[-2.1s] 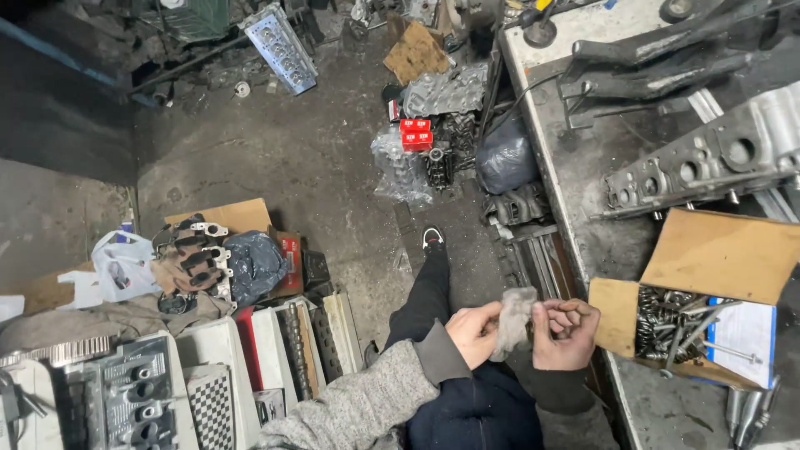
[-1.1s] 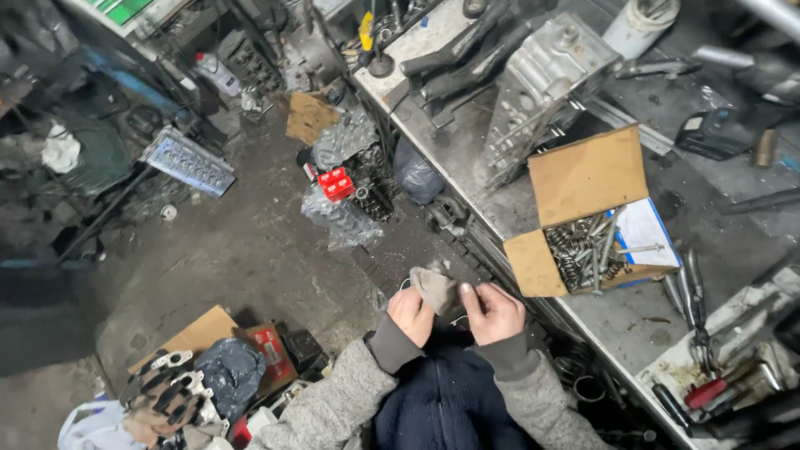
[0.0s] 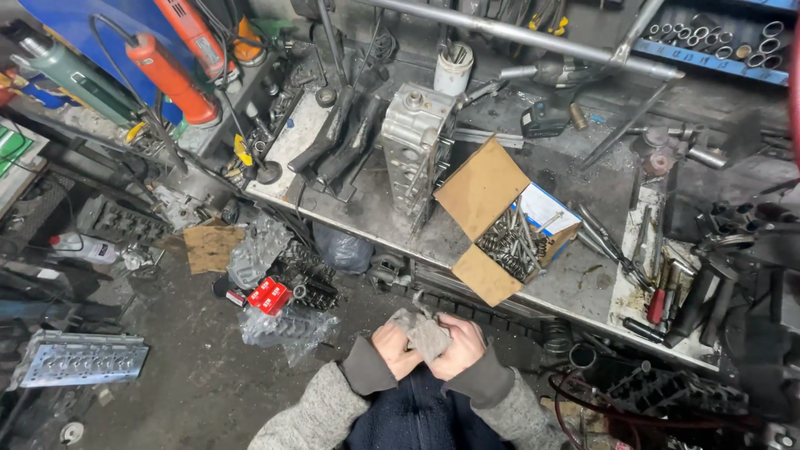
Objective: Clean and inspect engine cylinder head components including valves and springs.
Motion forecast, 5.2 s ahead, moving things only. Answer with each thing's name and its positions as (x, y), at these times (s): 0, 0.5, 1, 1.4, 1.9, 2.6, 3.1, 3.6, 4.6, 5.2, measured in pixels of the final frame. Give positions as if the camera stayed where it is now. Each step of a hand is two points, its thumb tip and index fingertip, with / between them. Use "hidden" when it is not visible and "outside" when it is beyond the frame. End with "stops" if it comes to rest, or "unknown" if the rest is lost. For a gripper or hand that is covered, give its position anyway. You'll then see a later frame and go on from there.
grey cloth rag: (424, 334) (408, 317) (394, 306) (447, 315) (448, 325) (396, 320) (426, 330) (431, 333) (402, 319) (427, 303)
left hand: (424, 347)/(427, 327) (417, 329)/(426, 316) (402, 314)/(415, 303) (432, 340)/(450, 325) (401, 336)/(429, 318) (402, 304)/(407, 301) (452, 357)/(444, 349) (447, 361)/(441, 354) (389, 339)/(386, 320) (440, 344)/(437, 290)
right hand: (423, 346)/(418, 328) (402, 335)/(402, 302) (414, 328)/(409, 302) (448, 326)/(454, 299) (445, 442)/(412, 336) (422, 338)/(414, 315) (428, 352)/(423, 313) (445, 356)/(434, 321) (442, 327)/(429, 317) (450, 328)/(434, 311)

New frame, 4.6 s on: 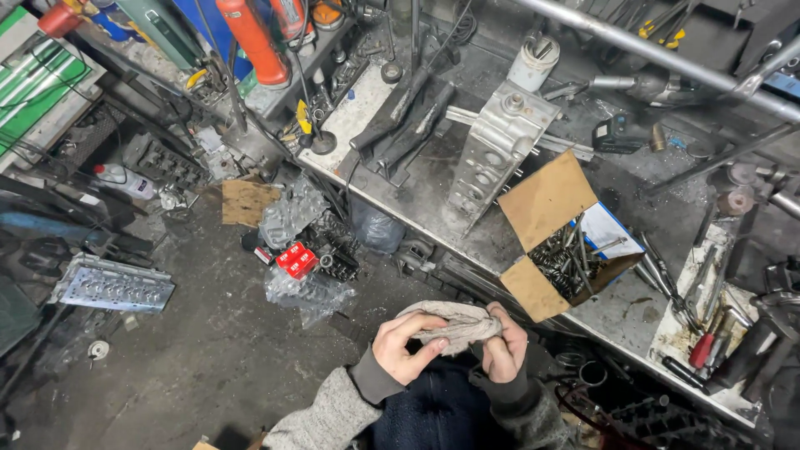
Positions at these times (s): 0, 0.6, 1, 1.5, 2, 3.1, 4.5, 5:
grey cloth rag: (455, 324) (485, 314) (554, 306) (638, 363) (632, 318) (542, 331) (553, 318) (552, 329)
steel valve spring: hidden hidden hidden hidden (556, 275) (563, 332) hidden hidden
left hand: (445, 345)/(444, 325) (496, 359)/(501, 303) (555, 364)/(569, 308) (576, 294)/(577, 287) (564, 277)/(560, 272) (546, 299)/(544, 301) (562, 299)/(560, 275) (563, 311)/(559, 292)
right hand: (490, 337)/(479, 324) (503, 341)/(489, 321) (558, 334)/(567, 294) (675, 343)/(659, 338) (652, 333)/(652, 336) (565, 319)/(541, 309) (553, 296)/(543, 278) (561, 306)/(540, 299)

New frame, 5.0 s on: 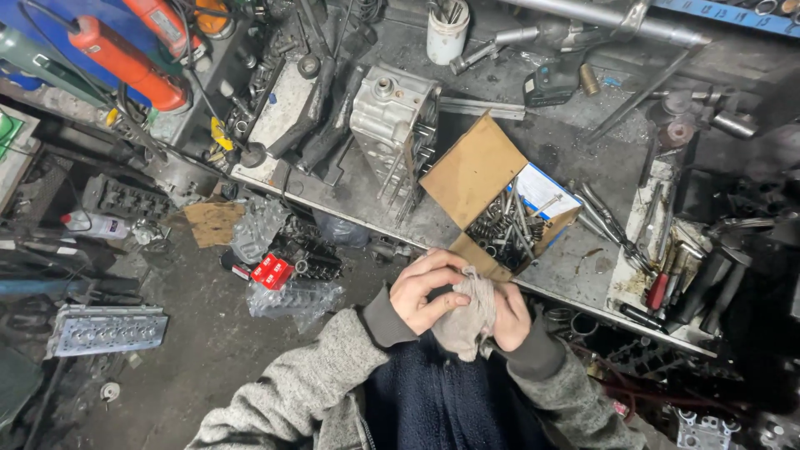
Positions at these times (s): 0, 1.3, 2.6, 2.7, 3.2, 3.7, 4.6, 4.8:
grey cloth rag: (466, 316) (456, 309) (454, 319) (456, 316) (457, 317) (464, 300) (499, 309) (511, 307)
steel valve spring: hidden (465, 284) (468, 291) (461, 285) (491, 290) (551, 276) (574, 275) (571, 281)
left hand: (463, 301)/(458, 282) (457, 297)/(455, 282) (454, 307)/(450, 289) (449, 298)/(444, 282) (471, 307)/(468, 288) (474, 284)/(472, 273) (513, 297)/(513, 272) (530, 297)/(532, 282)
right hand: (481, 289)/(464, 284) (477, 290)/(473, 274) (477, 307)/(476, 280) (480, 306)/(477, 289) (491, 299)/(493, 287) (543, 295)/(554, 276) (568, 292)/(575, 266) (564, 301)/(575, 277)

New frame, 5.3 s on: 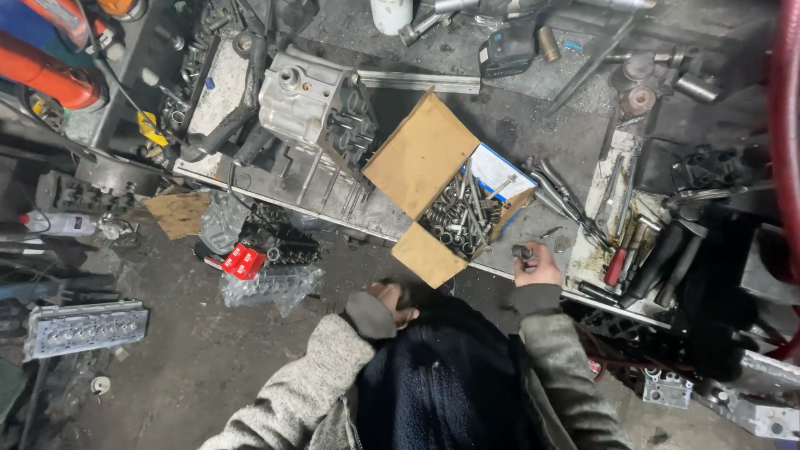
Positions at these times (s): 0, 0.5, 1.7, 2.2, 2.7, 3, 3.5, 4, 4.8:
grey cloth rag: (436, 295) (421, 291) (411, 306) (420, 308) (448, 307) (459, 323) (474, 316) (454, 316) (437, 280)
steel valve spring: hidden (478, 219) (433, 301) (443, 306) (466, 306) (480, 306) (505, 306) (490, 314) (539, 255)
left hand: (421, 310)/(403, 292) (392, 297)/(403, 291) (419, 296)/(413, 284) (414, 280)/(432, 270) (435, 295)/(443, 278) (446, 308)/(448, 295) (470, 314)/(475, 304) (456, 311)/(456, 302) (412, 296)/(422, 277)
right hand: (516, 258)/(527, 244) (473, 222)/(482, 203) (426, 306)/(430, 287) (433, 306)/(436, 290) (466, 292)/(464, 281) (464, 290)/(469, 295) (500, 318)/(497, 297) (481, 318)/(485, 301) (550, 281)/(581, 263)

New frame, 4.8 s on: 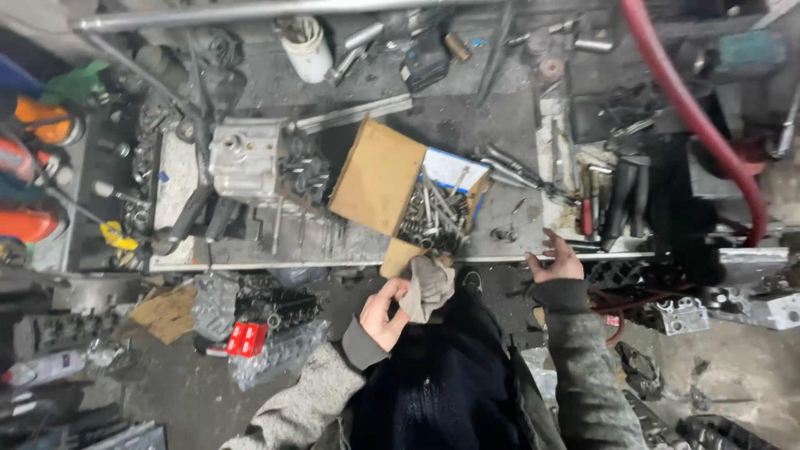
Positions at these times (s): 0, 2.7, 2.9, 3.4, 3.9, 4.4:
grey cloth rag: (428, 286) hidden (427, 212) stops
pneumatic tool with blue hose: hidden hidden (561, 206) (399, 356) (338, 382) (389, 329)
left hand: (410, 309)/(413, 289) (407, 225)/(408, 199) (405, 224)/(408, 201) (245, 402)/(334, 302) outside/(287, 409) (332, 361)/(302, 349)
right hand: (531, 254)/(551, 228) (563, 188)/(572, 178) (525, 247)/(514, 246) (440, 340)/(466, 318) (428, 361)/(449, 332) (437, 321)/(415, 294)

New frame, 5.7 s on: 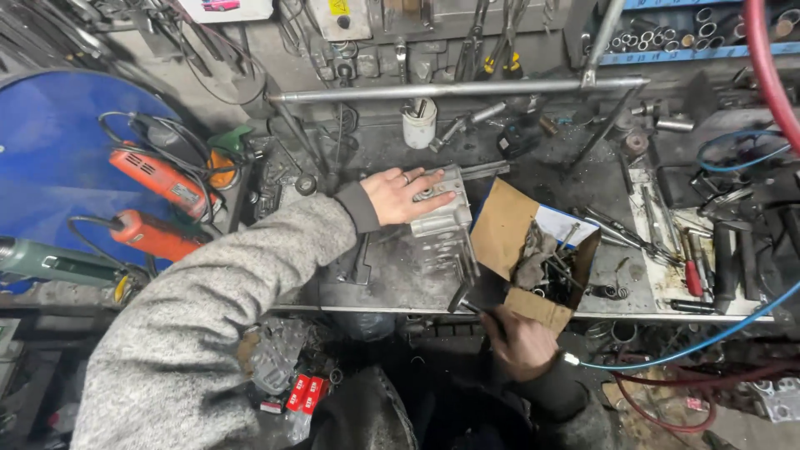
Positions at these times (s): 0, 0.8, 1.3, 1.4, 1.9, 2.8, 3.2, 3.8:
pneumatic tool with blue hose: (485, 300) (509, 237) (498, 213) (499, 206) (496, 186) (505, 199) (506, 200) (508, 192)
aluminium cylinder head with studs: (440, 222) (426, 205) (417, 204) (418, 199) (419, 192) (424, 197) (426, 195) (429, 185)
left hand: (416, 199)/(452, 194) (408, 220)/(429, 153) (414, 226)/(415, 162) (415, 221)/(413, 157) (421, 211)/(411, 148) (419, 210)/(417, 155) (412, 208)/(430, 161) (416, 194)/(435, 152)
right hand: (486, 316)/(494, 313) (468, 223)/(485, 225) (452, 213)/(476, 206) (452, 207)/(479, 200) (451, 191)/(478, 186) (464, 201)/(460, 191) stops

